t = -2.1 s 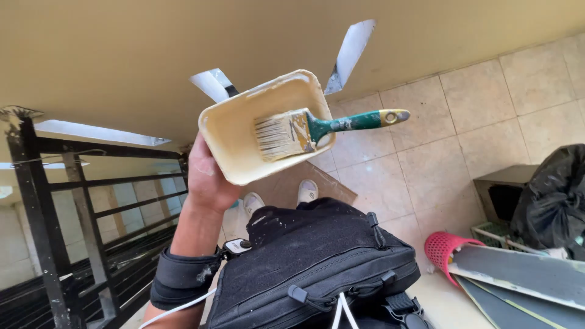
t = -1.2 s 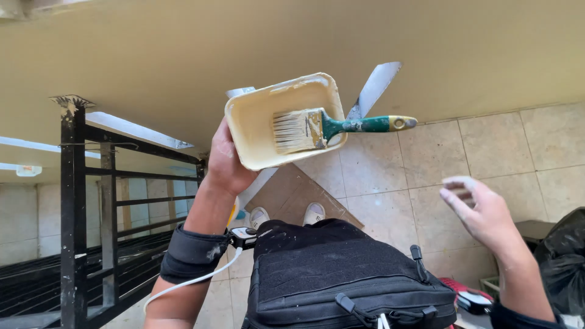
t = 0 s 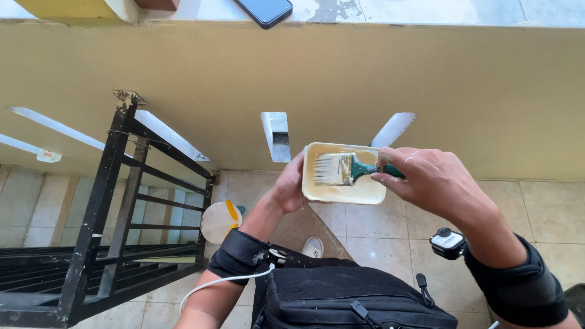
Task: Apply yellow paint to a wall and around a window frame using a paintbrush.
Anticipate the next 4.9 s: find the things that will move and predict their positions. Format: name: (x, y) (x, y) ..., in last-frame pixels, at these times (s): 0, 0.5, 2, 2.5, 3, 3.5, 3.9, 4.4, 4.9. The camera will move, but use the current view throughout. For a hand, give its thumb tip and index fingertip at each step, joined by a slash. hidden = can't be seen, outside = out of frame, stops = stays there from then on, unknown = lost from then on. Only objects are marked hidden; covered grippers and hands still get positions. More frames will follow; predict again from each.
cream plastic paint tub: (344, 173) (335, 173) (274, 124) (243, 110) (223, 101) (224, 96) (220, 98) (205, 97) (202, 100)
green-handled paintbrush: (364, 169) (360, 173) (328, 157) (348, 130) (318, 92) (326, 91) (304, 118) (310, 74) (332, 90)
left hand: (308, 150)/(331, 150) (299, 152)/(323, 152) (237, 131)/(262, 117) (206, 117)/(232, 105) (185, 97)/(212, 93) (186, 86)/(210, 85) (180, 88)/(203, 86) (167, 93)/(187, 87) (163, 95)/(187, 89)
right hand: (376, 176)/(382, 161) (375, 181)/(384, 171) (349, 163)/(354, 175) (358, 144)/(350, 151) (320, 102)/(311, 112) (329, 102)/(320, 116) (310, 123)/(307, 137) (312, 89)/(303, 102) (335, 100)/(327, 115)

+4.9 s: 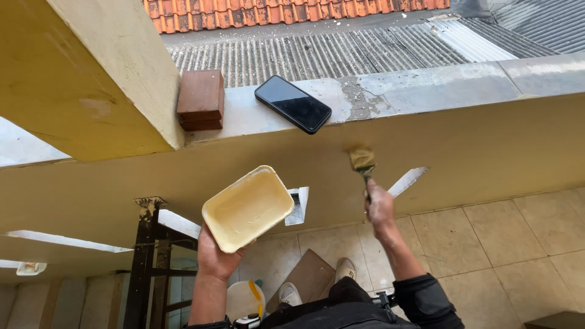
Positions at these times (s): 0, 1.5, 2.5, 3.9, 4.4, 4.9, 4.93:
cream plastic paint tub: (248, 208) (292, 204) (357, 173) (359, 175) (387, 173) (420, 194) (421, 196)
green-handled paintbrush: (367, 173) (426, 147) (449, 160) (466, 166) (491, 179) (498, 202) (495, 205)
left hand: (209, 212)/(232, 201) (253, 214)/(273, 198) (326, 191)/(346, 171) (332, 182)/(349, 167) (357, 171)/(374, 163) (387, 181)/(408, 182) (388, 183)/(409, 184)
right hand: (371, 181)/(367, 197) (432, 160)/(426, 177) (459, 166)/(455, 182) (473, 171)/(468, 186) (499, 186)/(489, 198) (521, 216)/(507, 196) (517, 219)/(502, 198)

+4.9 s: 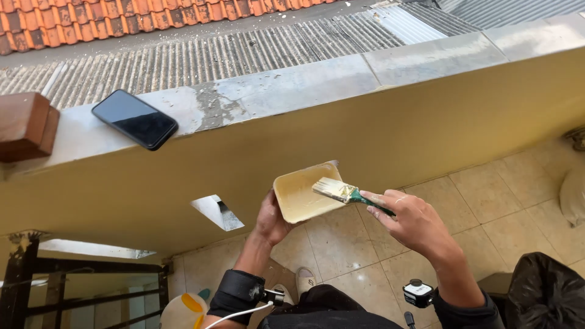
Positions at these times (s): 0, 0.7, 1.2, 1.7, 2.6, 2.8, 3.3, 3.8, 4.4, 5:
cream plastic paint tub: (308, 192) (272, 233) (239, 280) outside outside outside outside outside outside outside
green-handled paintbrush: (355, 196) (289, 251) (284, 285) outside outside outside outside outside outside outside
left hand: (273, 183)/(298, 181) (231, 240)/(257, 225) (203, 314)/(223, 281) outside outside outside outside outside outside outside
right hand: (371, 208)/(361, 189) (303, 254)/(301, 246) (305, 287)/(286, 275) outside outside outside outside outside outside outside

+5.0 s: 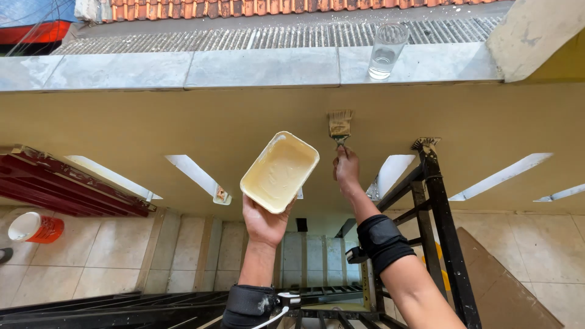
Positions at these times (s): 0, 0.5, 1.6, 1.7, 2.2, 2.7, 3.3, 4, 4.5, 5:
cream plastic paint tub: (280, 172) (294, 163) (310, 167) (313, 168) (317, 165) (329, 167) (342, 164) (336, 168) (335, 169) (329, 168)
green-handled paintbrush: (340, 141) (355, 128) (383, 128) (389, 126) (401, 134) (407, 136) (443, 112) (414, 129) (403, 139) (426, 112)
left hand: (247, 185)/(268, 170) (263, 175)/(284, 161) (280, 175)/(301, 164) (282, 175)/(303, 165) (286, 173)/(308, 164) (298, 171)/(319, 164) (310, 166)/(332, 160) (307, 171)/(328, 163) (303, 173)/(323, 163) (295, 175)/(317, 162)
right hand: (341, 147)/(336, 153) (355, 137)/(349, 143) (385, 137)/(376, 143) (389, 134)/(380, 140) (400, 142)/(395, 149) (406, 143)/(402, 157) (446, 118)/(437, 125) (418, 133)/(410, 139) (404, 144)/(397, 148) (427, 118)/(416, 123)

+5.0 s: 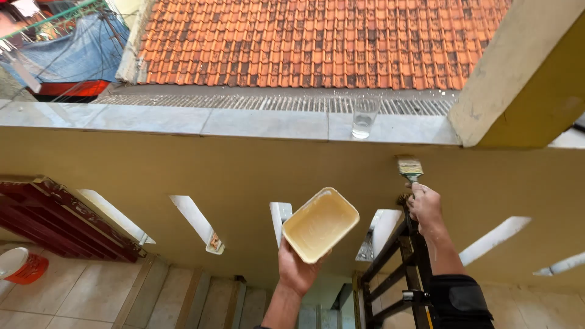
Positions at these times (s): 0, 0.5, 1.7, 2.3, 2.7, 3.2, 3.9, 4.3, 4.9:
cream plastic paint tub: (320, 225) (308, 227) (278, 230) (243, 241) (221, 243) (174, 256) (178, 256) (166, 250) (154, 248)
green-handled paintbrush: (413, 179) (376, 210) (368, 185) (341, 186) (323, 228) (239, 222) (170, 277) (170, 272) (195, 275)
left hand: (287, 229)/(308, 219) (275, 234)/(297, 223) (252, 239)/(271, 226) (213, 254)/(233, 237) (183, 252)/(209, 237) (142, 258)/(168, 246) (143, 256)/(170, 244) (130, 257)/(159, 243) (122, 256)/(149, 239)
right hand: (414, 185)/(405, 188) (378, 215)/(371, 217) (369, 193)/(365, 195) (342, 190)/(341, 201) (327, 222)/(329, 230) (245, 231)/(247, 222) (174, 283)/(184, 275) (176, 286)/(179, 273) (199, 292)/(201, 270)

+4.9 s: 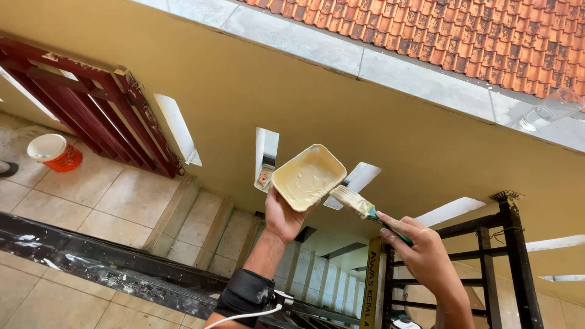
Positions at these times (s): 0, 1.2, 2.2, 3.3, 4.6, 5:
cream plastic paint tub: (309, 177) (289, 183) (239, 141) (265, 123) (249, 120) (246, 121)
green-handled paintbrush: (373, 216) (373, 217) (316, 156) (347, 114) (319, 132) (309, 131)
left hand: (275, 177)/(302, 167) (260, 192)/(281, 178) (210, 142)/(233, 137) (234, 119)/(257, 117) (219, 117)/(240, 114) (216, 119)/(236, 115)
right hand: (383, 233)/(378, 212) (379, 228)/(368, 221) (319, 156)/(317, 160) (345, 119)/(343, 124) (317, 133)/(315, 138) (308, 133)/(306, 138)

